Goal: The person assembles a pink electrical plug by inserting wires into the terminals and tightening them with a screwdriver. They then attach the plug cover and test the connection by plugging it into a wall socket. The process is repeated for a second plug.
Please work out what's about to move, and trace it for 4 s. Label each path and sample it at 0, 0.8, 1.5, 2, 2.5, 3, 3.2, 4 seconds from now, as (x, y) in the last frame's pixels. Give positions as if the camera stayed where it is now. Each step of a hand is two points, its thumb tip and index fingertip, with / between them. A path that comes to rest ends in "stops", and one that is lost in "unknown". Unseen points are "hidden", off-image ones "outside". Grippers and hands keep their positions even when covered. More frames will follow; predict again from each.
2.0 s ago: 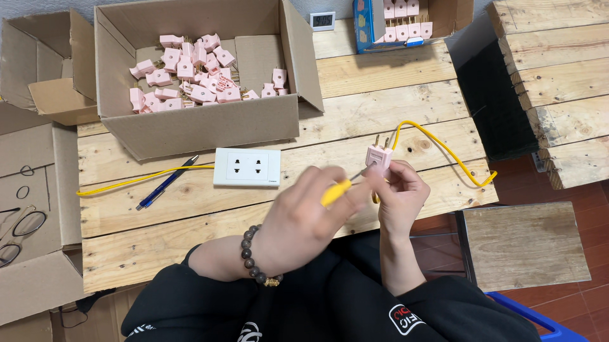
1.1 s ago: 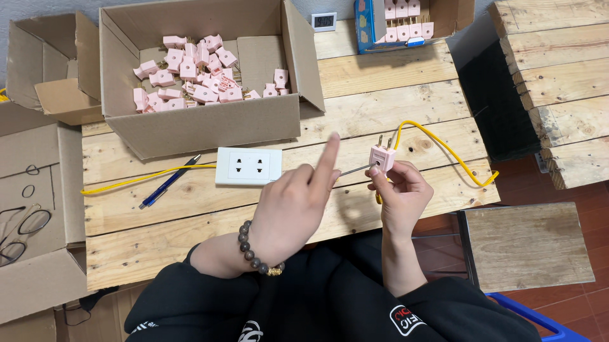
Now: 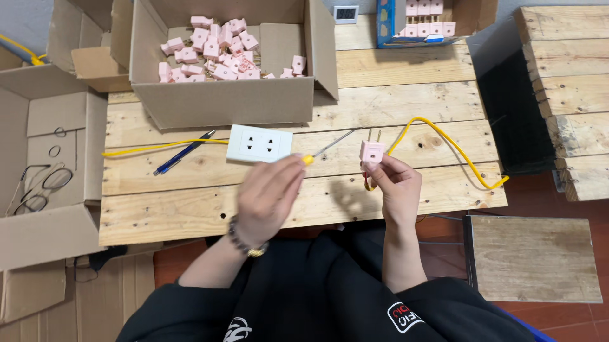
pink plug body: (372, 153) (333, 161) (266, 129) (264, 136) (267, 136) (250, 128) (238, 128) (248, 135)
yellow and blue screwdriver: (312, 157) (317, 172) stops
yellow cable with stripped red wires: (449, 141) (426, 133) (387, 158) (388, 152) (386, 149) (377, 149) (372, 146) (378, 150)
left hand: (307, 176)/(308, 166) (324, 185)/(334, 176) (268, 139)/(268, 122) (268, 146)/(266, 132) (271, 144)/(267, 130) (254, 134)/(251, 121) (243, 133)/(239, 120) (253, 141)/(250, 129)
right hand: (364, 165)/(371, 155) (340, 164)/(346, 158) (323, 197)/(319, 191) (293, 194)/(288, 190) (250, 204)/(256, 166) stops

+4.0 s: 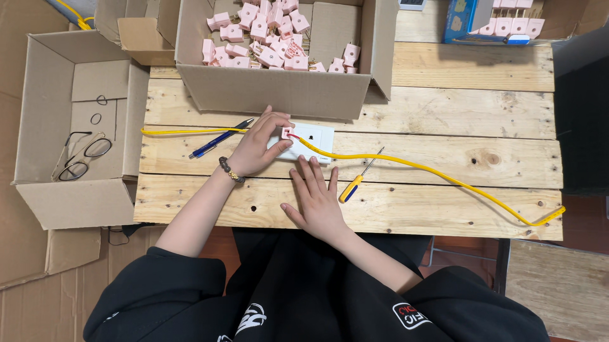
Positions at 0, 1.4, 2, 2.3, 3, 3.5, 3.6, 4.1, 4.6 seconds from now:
pink plug body: (287, 134) (429, 181) (406, 162) (402, 164) (403, 160) (409, 159) (405, 160) stops
yellow and blue screwdriver: (357, 181) (357, 181) (355, 163) (375, 180) (384, 173) (391, 168) (389, 167) (380, 163) (401, 165)
yellow cable with stripped red wires: (428, 170) (521, 180) (519, 173) (514, 174) stops
left hand: (292, 142)/(290, 128) (404, 198)/(413, 169) (345, 175)/(353, 165) (369, 186)/(377, 173) (395, 182)/(400, 162) (408, 181)/(405, 154) (406, 184)/(415, 164) (382, 165)/(409, 149) (396, 159)/(392, 151)
right hand: (281, 204)/(292, 169) (433, 189)/(419, 183) (407, 167)/(401, 160) (403, 169)/(398, 161) stops

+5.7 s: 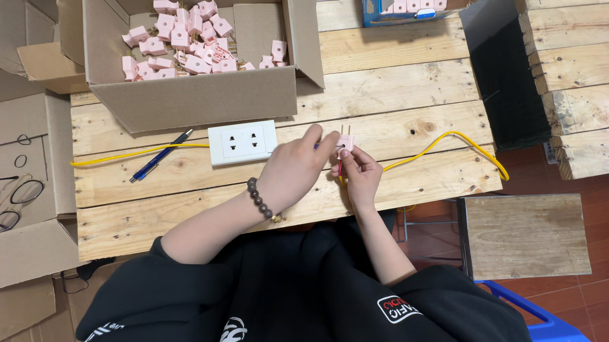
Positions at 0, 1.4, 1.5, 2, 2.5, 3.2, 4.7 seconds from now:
pink plug body: (344, 143) (336, 144) (337, 144) (337, 143) (336, 144) (343, 144) (371, 147)
yellow and blue screwdriver: (318, 146) (321, 146) (318, 146) (306, 141) (304, 144) (302, 150) (298, 171)
yellow cable with stripped red wires: (439, 139) (435, 140) (434, 140) (434, 140) (434, 141) (436, 135) (445, 173)
left hand: (327, 152)/(338, 136) (321, 140)/(313, 138) (318, 134)/(303, 138) (319, 144)/(318, 115) (312, 154)/(334, 123) (299, 145)/(294, 145) (299, 184)/(303, 175)
right hand: (342, 149)/(343, 143) (335, 151)/(336, 144) (335, 150)/(336, 143) (336, 149)/(337, 142) (335, 151)/(338, 141) (341, 149)/(349, 139) (379, 150)/(373, 149)

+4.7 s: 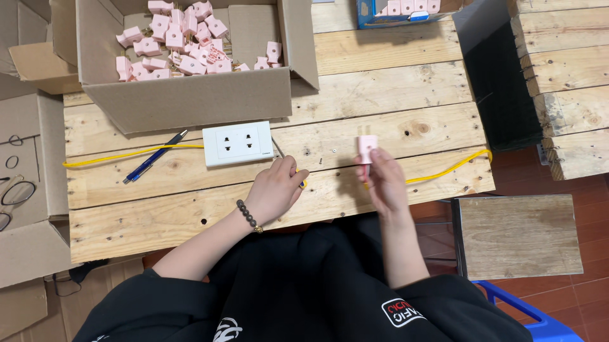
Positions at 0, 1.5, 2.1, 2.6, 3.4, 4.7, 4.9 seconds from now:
pink plug body: (367, 148) (348, 151) (342, 159) (348, 156) (359, 148) (356, 143) (356, 143)
yellow cable with stripped red wires: (441, 174) (436, 172) (439, 167) (440, 166) (444, 163) (434, 158) (433, 158)
pink plug cover: hidden (319, 132) (308, 122) stops
left hand: (295, 184)/(300, 175) (315, 139)/(317, 127) (338, 147)/(346, 147) (338, 150)/(345, 149) (337, 146)/(345, 144) (338, 140)/(341, 141) (336, 142)/(338, 145)
right hand: (376, 151)/(369, 150) (358, 154)/(348, 148) (354, 160)/(346, 153) (359, 156)/(358, 147) (361, 152)/(366, 144) (355, 149)/(353, 148) (351, 150)/(350, 149)

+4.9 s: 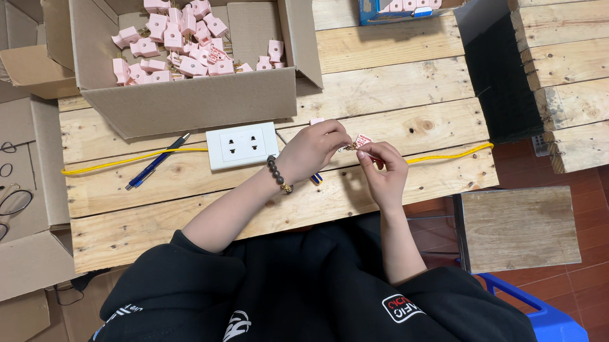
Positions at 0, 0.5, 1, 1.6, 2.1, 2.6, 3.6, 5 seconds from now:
pink plug body: (363, 142) (363, 142) (363, 142) (363, 142) (363, 142) (363, 142) (363, 142) (376, 164)
yellow cable with stripped red wires: (441, 157) (439, 159) (445, 161) (439, 157) (426, 166) (325, 177) (338, 169) (338, 169)
brass plug pin: (349, 146) (350, 147) (337, 139) (330, 144) (324, 149) (324, 149) (324, 149) (371, 165)
left hand: (344, 143)/(346, 145) (340, 139)/(343, 144) (333, 136)/(338, 135) (341, 162)/(361, 140) (333, 194)/(339, 194) (192, 214)/(205, 218) (190, 186)/(177, 202) (361, 161)/(356, 159)
right hand: (358, 150)/(358, 149) (357, 148)/(356, 148) (379, 139)/(380, 138) (352, 167)/(353, 165) (381, 197)/(401, 154) (459, 152)/(492, 155) (404, 152)/(436, 130) (365, 177)/(373, 150)

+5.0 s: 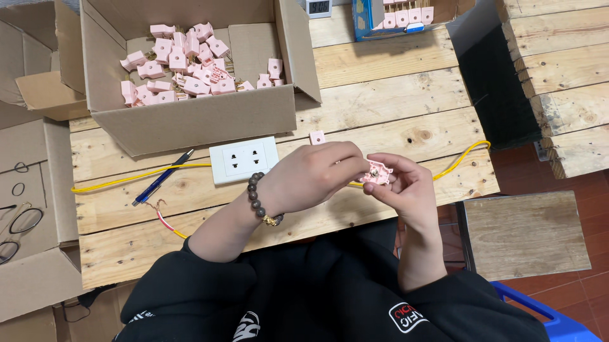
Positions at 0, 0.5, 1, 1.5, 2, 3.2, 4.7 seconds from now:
pink plug body: (377, 173) (373, 174) (375, 175) (388, 167) (378, 170) (368, 180) (366, 173)
yellow and blue screwdriver: (307, 167) (307, 167) (307, 167) (307, 167) (312, 147) (306, 192) (307, 175)
brass plug pin: (371, 174) (367, 170) (368, 169) (380, 159) (373, 162) (359, 170) (358, 162)
left hand: (361, 171)/(357, 169) (350, 164)/(348, 172) (351, 163)/(348, 172) (315, 165)/(316, 168) (322, 167)/(320, 151) (326, 197)/(336, 188) (336, 175)/(337, 167)
right hand: (367, 186)/(373, 159) (364, 189)/(372, 159) (373, 173)/(374, 159) (390, 162)/(392, 151) (381, 169)/(386, 155) (361, 176)/(367, 163) (358, 166)/(360, 156)

